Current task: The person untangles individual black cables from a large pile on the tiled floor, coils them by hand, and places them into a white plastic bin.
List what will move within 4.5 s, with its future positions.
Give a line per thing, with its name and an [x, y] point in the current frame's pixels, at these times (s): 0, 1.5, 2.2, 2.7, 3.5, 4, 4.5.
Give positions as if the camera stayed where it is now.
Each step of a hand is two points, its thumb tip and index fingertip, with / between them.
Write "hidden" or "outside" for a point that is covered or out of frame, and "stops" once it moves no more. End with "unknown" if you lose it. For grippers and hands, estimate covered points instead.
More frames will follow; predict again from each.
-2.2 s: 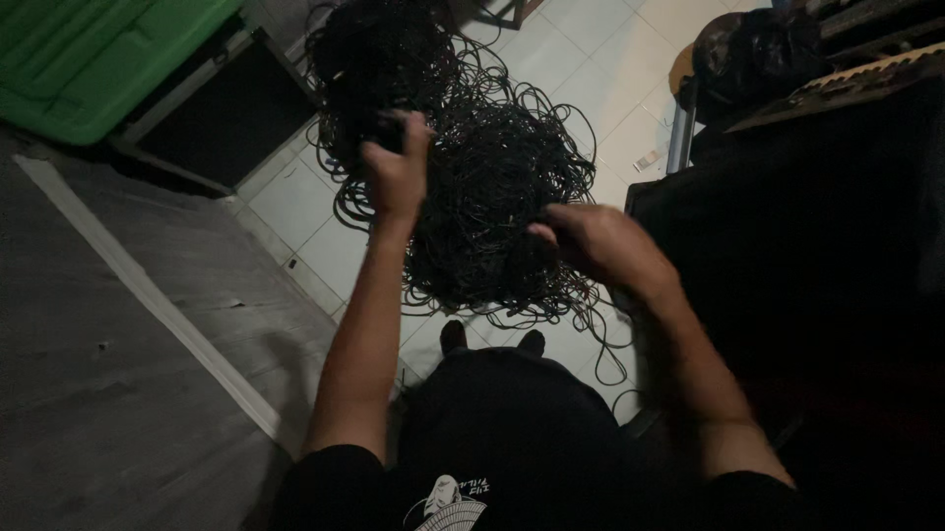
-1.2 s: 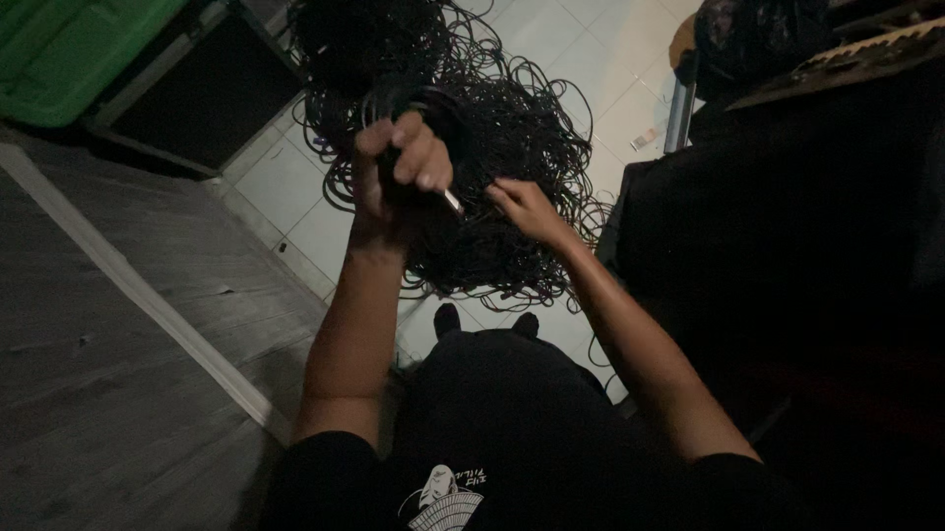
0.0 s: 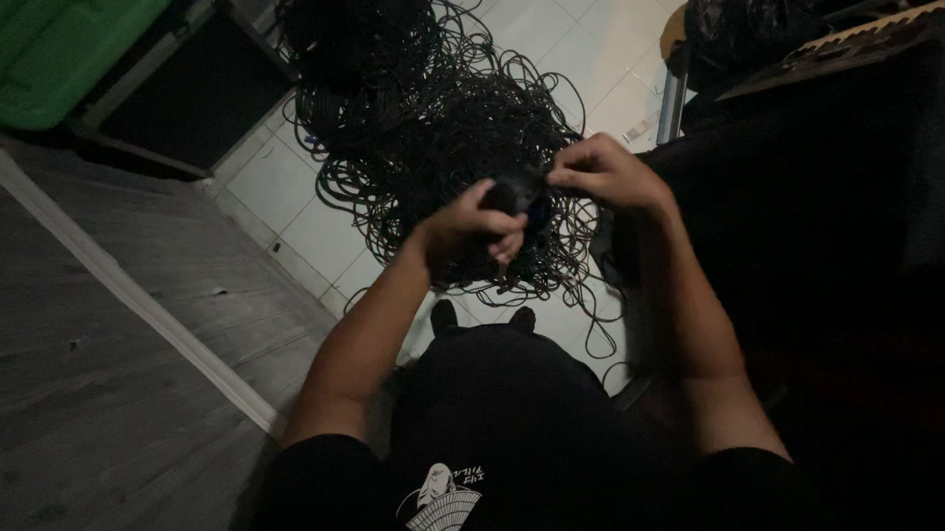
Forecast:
coiled black cable with metal plug: [514, 199] [463, 159] [381, 123] [404, 127] [374, 116] [387, 133] [525, 218]
left hand: [516, 224]/[515, 222] [456, 154]/[457, 182] [373, 111]/[378, 147] [397, 106]/[398, 143] [360, 96]/[366, 132] [361, 119]/[365, 142] [486, 225]/[495, 244]
right hand: [553, 176]/[561, 188] [539, 179]/[542, 135] [680, 28]/[666, 23] [621, 62]/[608, 56] [648, 73]/[630, 64] [693, 84]/[680, 69] [504, 150]/[497, 139]

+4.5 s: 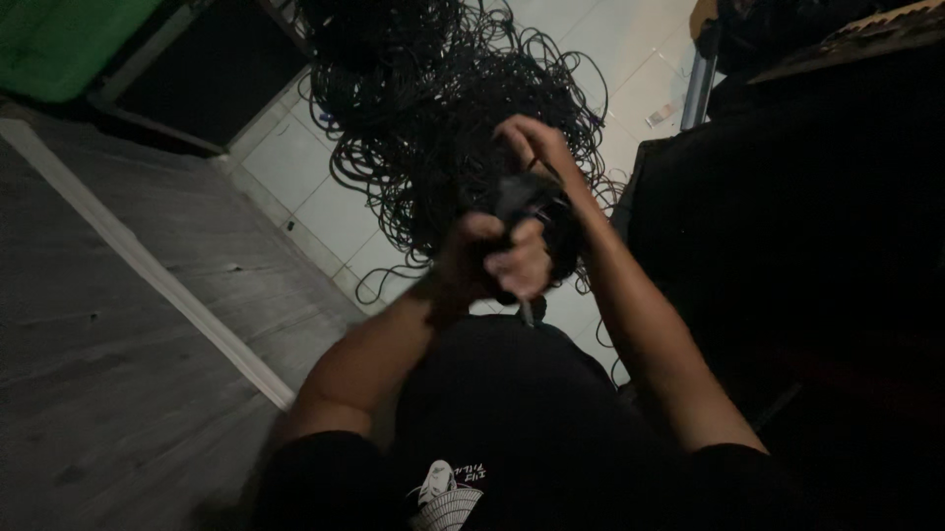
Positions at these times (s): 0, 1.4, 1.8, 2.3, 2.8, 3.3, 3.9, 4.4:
coiled black cable with metal plug: [532, 214] [312, 48] [320, 27] [543, 227] [490, 164] [242, 38] [443, 146] [475, 139]
left hand: [493, 220]/[503, 240] [322, 39]/[340, 36] [276, 9]/[301, 13] [578, 221]/[570, 236] [471, 187]/[493, 188] [295, 32]/[268, 19] [476, 158]/[457, 154] [463, 170]/[474, 176]
right hand: [511, 143]/[504, 131] [546, 237]/[562, 231] [538, 279]/[561, 279] [635, 57]/[651, 65] [562, 127]/[579, 154] [542, 218]/[558, 229] [665, 137]/[660, 131] [653, 95]/[596, 140]

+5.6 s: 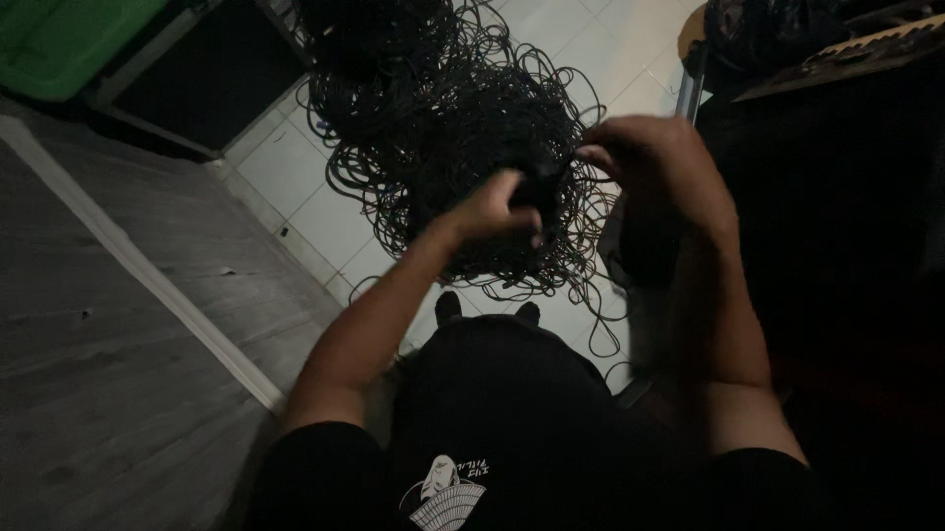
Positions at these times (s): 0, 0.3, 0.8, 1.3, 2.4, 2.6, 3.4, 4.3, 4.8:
coiled black cable with metal plug: [532, 192] [517, 189] [410, 108] [312, 112] [497, 230] [474, 177] [356, 100] [466, 194] [371, 68]
left hand: [554, 217]/[547, 173] [529, 225]/[526, 219] [384, 106]/[407, 100] [314, 92]/[319, 99] [496, 262]/[507, 230] [455, 219]/[477, 197] [298, 124]/[336, 136] [470, 226]/[470, 199] [333, 37]/[375, 48]
right hand: [581, 159]/[581, 149] [569, 151]/[572, 161] [519, 201]/[526, 224] [507, 260]/[506, 258] [601, 138]/[601, 142] [559, 192]/[545, 199] [529, 189]/[526, 231] [657, 85]/[645, 115] [496, 243]/[502, 248]

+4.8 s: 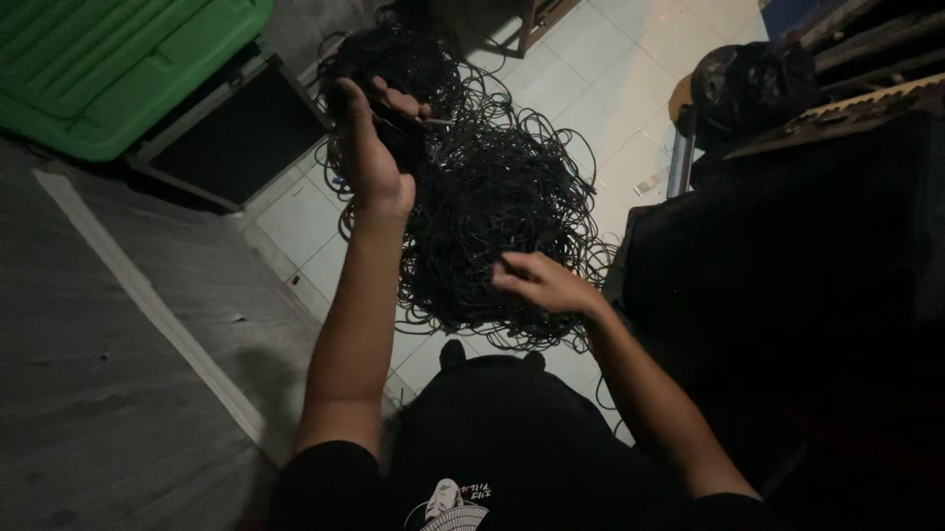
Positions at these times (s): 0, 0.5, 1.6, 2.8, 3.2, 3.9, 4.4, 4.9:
coiled black cable with metal plug: [384, 118] [489, 184] [433, 147] [481, 204] [378, 98] [297, 76] [319, 88] [304, 90]
left hand: [352, 93]/[389, 102] [523, 210]/[498, 206] [410, 118]/[430, 156] [467, 210]/[483, 230] [399, 105]/[406, 112] [327, 88]/[340, 80] [370, 89]/[374, 86] [337, 91]/[346, 87]
right hand: [499, 282]/[504, 287] [578, 222]/[557, 218] [492, 265]/[481, 256] [536, 186]/[538, 217] [511, 247]/[523, 266] [548, 232]/[553, 243] [607, 216]/[604, 220] [628, 173]/[628, 182]

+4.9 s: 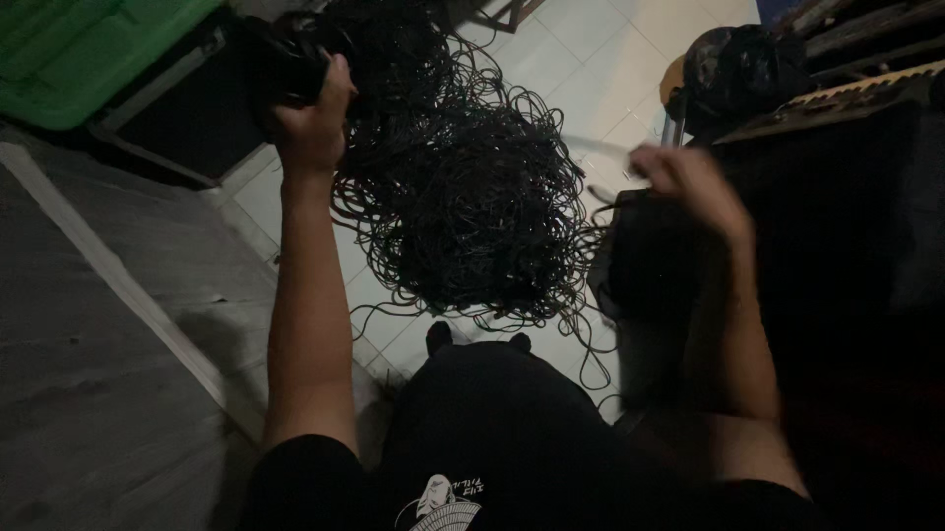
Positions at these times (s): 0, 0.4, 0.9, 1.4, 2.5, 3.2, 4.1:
coiled black cable with metal plug: [300, 62] [387, 77] [555, 258] [465, 136] [445, 114] [486, 216] [444, 153]
left hand: [335, 65]/[345, 61] [429, 91]/[415, 100] [544, 305]/[556, 277] [440, 183]/[481, 179] [495, 161]/[462, 152] [487, 252]/[473, 237] [453, 173]/[456, 177]
right hand: [637, 166]/[635, 175] [649, 185]/[638, 177] [664, 92]/[663, 98] [522, 211]/[522, 211] [574, 226]/[567, 210] [574, 208]/[570, 188] [567, 189]/[564, 182]

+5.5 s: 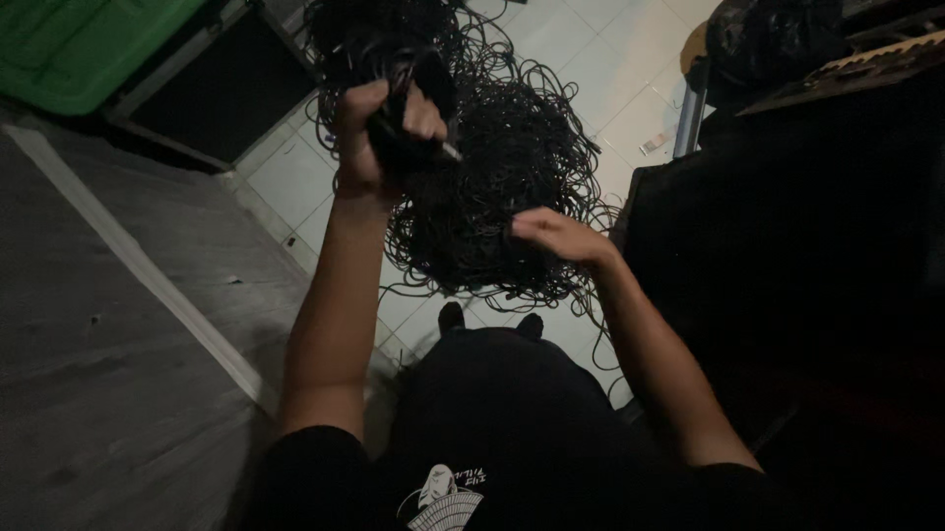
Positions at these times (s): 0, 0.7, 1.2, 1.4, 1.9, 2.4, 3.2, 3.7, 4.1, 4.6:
coiled black cable with metal plug: [402, 100] [504, 192] [475, 146] [515, 195] [524, 211] [415, 86] [515, 208] [487, 178] [378, 186] [399, 137]
left hand: [375, 82]/[399, 126] [528, 237]/[503, 209] [509, 189]/[477, 190] [520, 249]/[496, 240] [523, 251]/[541, 238] [480, 124]/[472, 112] [520, 244]/[520, 234] [503, 227]/[496, 211] [397, 214]/[400, 194] [404, 163]/[416, 157]
right hand: [522, 227]/[519, 232] [587, 222]/[559, 193] [572, 243]/[574, 248] [576, 201]/[569, 197] [558, 165]/[556, 193] [504, 244]/[504, 232] [562, 240]/[551, 221] [572, 180]/[572, 174] [770, 65]/[763, 74] [633, 131]/[637, 125]

